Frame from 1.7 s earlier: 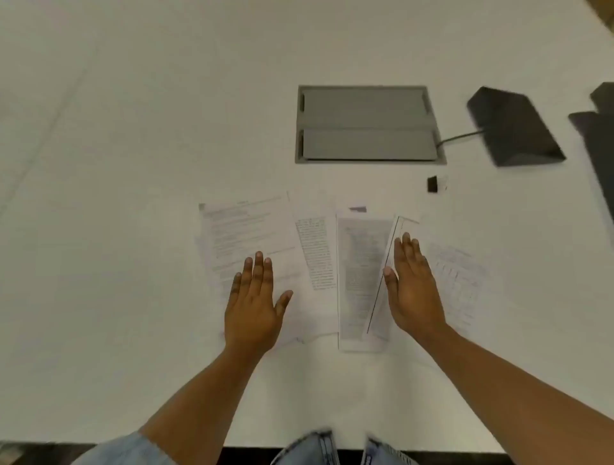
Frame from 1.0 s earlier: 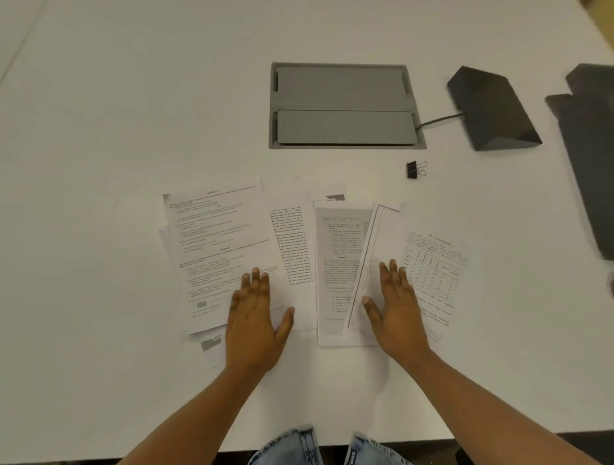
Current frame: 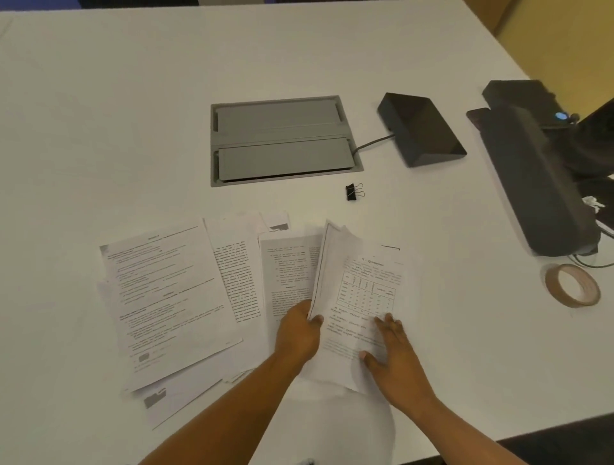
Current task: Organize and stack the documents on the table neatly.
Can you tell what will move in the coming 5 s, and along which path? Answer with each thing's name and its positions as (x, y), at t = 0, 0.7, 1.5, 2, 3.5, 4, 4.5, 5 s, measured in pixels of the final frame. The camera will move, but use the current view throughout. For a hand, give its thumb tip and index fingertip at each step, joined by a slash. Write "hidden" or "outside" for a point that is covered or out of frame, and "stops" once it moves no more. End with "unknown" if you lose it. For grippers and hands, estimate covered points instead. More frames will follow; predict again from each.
printed sheets with a table on the top page: (363, 309) (310, 330) (208, 340) (198, 341) hidden hidden hidden hidden
grey two-column text sheet: (290, 276) (305, 289) (322, 303) (319, 300) (257, 329) (276, 330) (304, 332) (304, 331)
question sheets with a grey stamp: (173, 301) (173, 301) (173, 301) (173, 301) (173, 301) (173, 301) (184, 293) (199, 304)
left hand: (319, 313)/(317, 298) (256, 338)/(263, 329) (162, 366)/(168, 353) (151, 365)/(159, 354) (166, 352)/(183, 340) (143, 359)/(138, 361) (145, 354)/(137, 352) (150, 356)/(126, 368)
right hand: (362, 348)/(378, 314) (360, 339)/(355, 336) (345, 348)/(365, 324) (370, 330)/(371, 333) (306, 357)/(302, 339) (327, 347)/(323, 339) (349, 353)/(351, 348) (351, 347)/(355, 342)

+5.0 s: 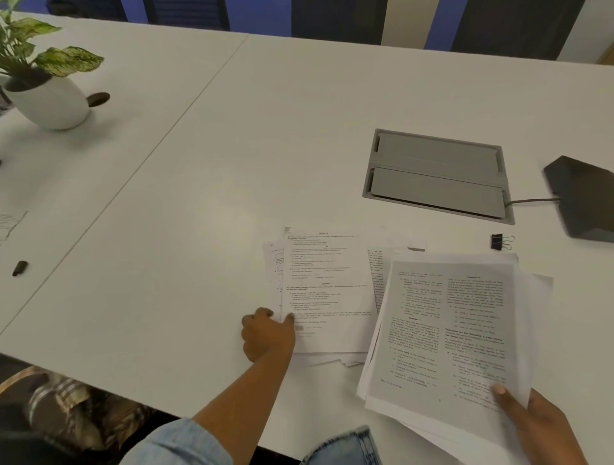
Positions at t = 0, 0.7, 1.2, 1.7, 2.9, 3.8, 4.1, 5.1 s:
grey two-column text sheet: (447, 350) (449, 342) (443, 333) (430, 339) (421, 339) hidden hidden hidden
question sheets with a grey stamp: (328, 290) (332, 286) (318, 272) (335, 298) (320, 241) (416, 296) (424, 300) (455, 287)
left hand: (293, 314)/(272, 316) (295, 290)/(295, 302) (277, 284)/(289, 288) (286, 301)/(286, 299) (242, 257)/(238, 251) (330, 293)/(330, 291) (350, 292)/(350, 276) (386, 268)/(392, 256)
right hand: (493, 385)/(491, 384) (498, 380)/(496, 376) (489, 372)/(484, 364) (479, 371)/(473, 365) (461, 367)/(459, 363) (448, 344)/(436, 325) (503, 313)/(457, 312) (460, 302)/(465, 280)

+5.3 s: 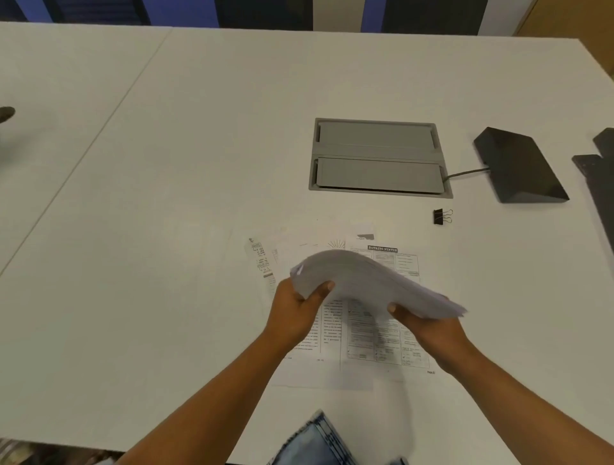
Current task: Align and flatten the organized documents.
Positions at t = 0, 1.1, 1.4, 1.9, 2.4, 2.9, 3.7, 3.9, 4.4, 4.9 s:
question sheets with a grey stamp: (369, 283) (299, 290) (285, 294) (282, 290) (270, 285) (271, 283) (286, 284) (287, 286) (304, 287) (283, 287)
sheets headed Banking System: (386, 326) (395, 306) (413, 312) (423, 309) (345, 351) (373, 320) (392, 320) (400, 315) (446, 264) (398, 270)
left hand: (331, 280)/(325, 262) (263, 307)/(267, 301) (247, 312)/(252, 305) (247, 308)/(251, 302) (235, 308)/(239, 300) (238, 306)/(240, 297) (254, 305)/(256, 296) (254, 305)/(257, 297) (268, 303)/(273, 296) (277, 304)/(285, 300)
right hand: (388, 302)/(391, 291) (386, 348)/(438, 344) (411, 352)/(472, 353) (446, 344)/(454, 344) (345, 361)/(345, 358) (409, 350)/(409, 346) (420, 345)/(434, 350) (437, 339)/(441, 356) (475, 318)/(461, 312) (443, 315)/(428, 303)

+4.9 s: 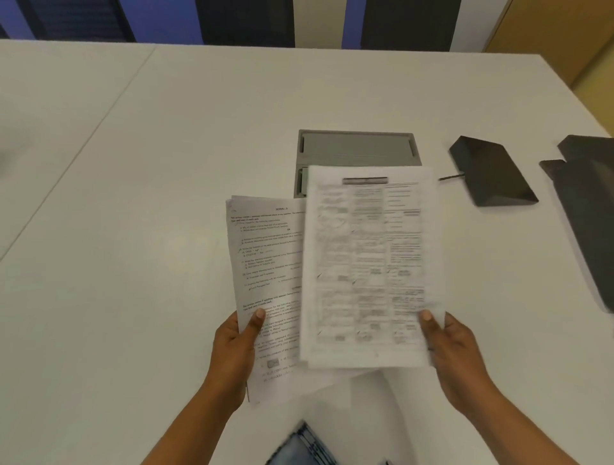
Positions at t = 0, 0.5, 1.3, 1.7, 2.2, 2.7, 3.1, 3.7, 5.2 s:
sheets headed Banking System: (368, 267) (327, 276) (329, 293) (335, 292) (336, 289) (279, 297) (260, 305) (242, 308) (226, 303)
sheets with eye diagrams: hidden hidden hidden hidden hidden (382, 296) (372, 292) (346, 286) (374, 293)
left hand: (263, 309)/(270, 305) (285, 298)/(287, 285) (299, 292)/(294, 275) (296, 309)/(299, 294) (300, 311)/(304, 298) (262, 322)/(263, 308) (247, 331)/(246, 317) (231, 334)/(231, 322) (217, 330)/(214, 320)
right hand: (422, 313)/(408, 302) (370, 318)/(368, 295) (357, 295)/(359, 273) (361, 321)/(356, 304) (366, 320)/(358, 306) (408, 312)/(432, 295) (404, 336)/(424, 321) (375, 317)/(386, 314) (417, 328)/(423, 321)

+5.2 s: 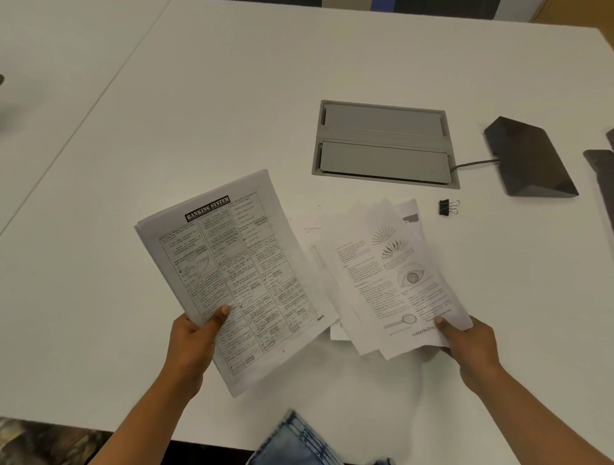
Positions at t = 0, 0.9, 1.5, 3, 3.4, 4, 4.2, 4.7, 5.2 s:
sheets headed Banking System: (238, 280) (260, 283) (248, 281) hidden hidden hidden hidden hidden hidden
sheets with eye diagrams: (391, 280) (407, 297) (434, 275) (334, 259) (343, 241) (357, 260) (365, 259) (372, 280) (422, 282)
white sheets with text paragraphs: hidden hidden hidden hidden hidden (326, 324) (326, 324) (326, 324) (314, 275)
left hand: (228, 307)/(226, 296) (245, 307)/(242, 295) (234, 303)/(232, 292) (299, 269)/(299, 257) (314, 252)/(308, 240) (324, 263)/(317, 247) (324, 260)/(322, 244) (331, 289)/(329, 276) (308, 297)/(276, 294)
right hand: (436, 320)/(442, 313) (451, 331)/(460, 328) (472, 337)/(479, 325) (419, 307)/(405, 289) (398, 274)/(390, 259) (385, 278)/(394, 251) (392, 285)/(393, 267) (391, 304)/(389, 291) (433, 314)/(434, 308)

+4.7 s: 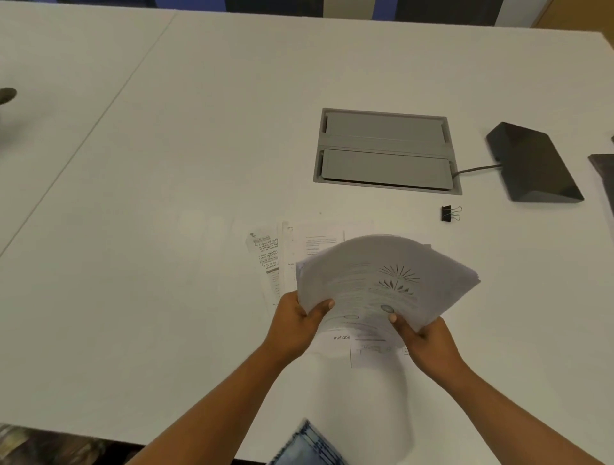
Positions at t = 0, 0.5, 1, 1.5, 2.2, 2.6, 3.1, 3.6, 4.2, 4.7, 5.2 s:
sheets with eye diagrams: (372, 288) (423, 290) (445, 301) (436, 309) (417, 307) hidden hidden hidden hidden hidden hidden
white sheets with text paragraphs: (312, 247) (314, 283) (319, 282) (305, 281) (244, 236) (350, 281) (370, 295) (393, 262) (385, 304) (461, 323) (499, 313)
sheet with line drawings: (376, 353) (376, 353) (376, 353) (376, 353) (376, 353) (376, 353) (376, 353) (376, 353) (376, 353) (376, 353) (404, 287)
left hand: (330, 297)/(328, 284) (309, 305)/(277, 302) (302, 299)/(294, 299) (268, 292)/(270, 300) (185, 262)/(188, 254) (275, 288)/(290, 287) (313, 295)/(307, 274) (359, 306)/(349, 270) (344, 291)/(347, 282) (353, 317)/(333, 321) (379, 331)/(351, 312)
right hand: (391, 313)/(389, 299) (434, 322)/(435, 316) (455, 339)/(457, 335) (449, 342)/(449, 335) (433, 335)/(433, 326) (420, 322)/(421, 314) (433, 308)/(416, 302) (418, 300)/(415, 280) (412, 318)/(409, 300) (491, 339)/(489, 330) (530, 338)/(529, 328)

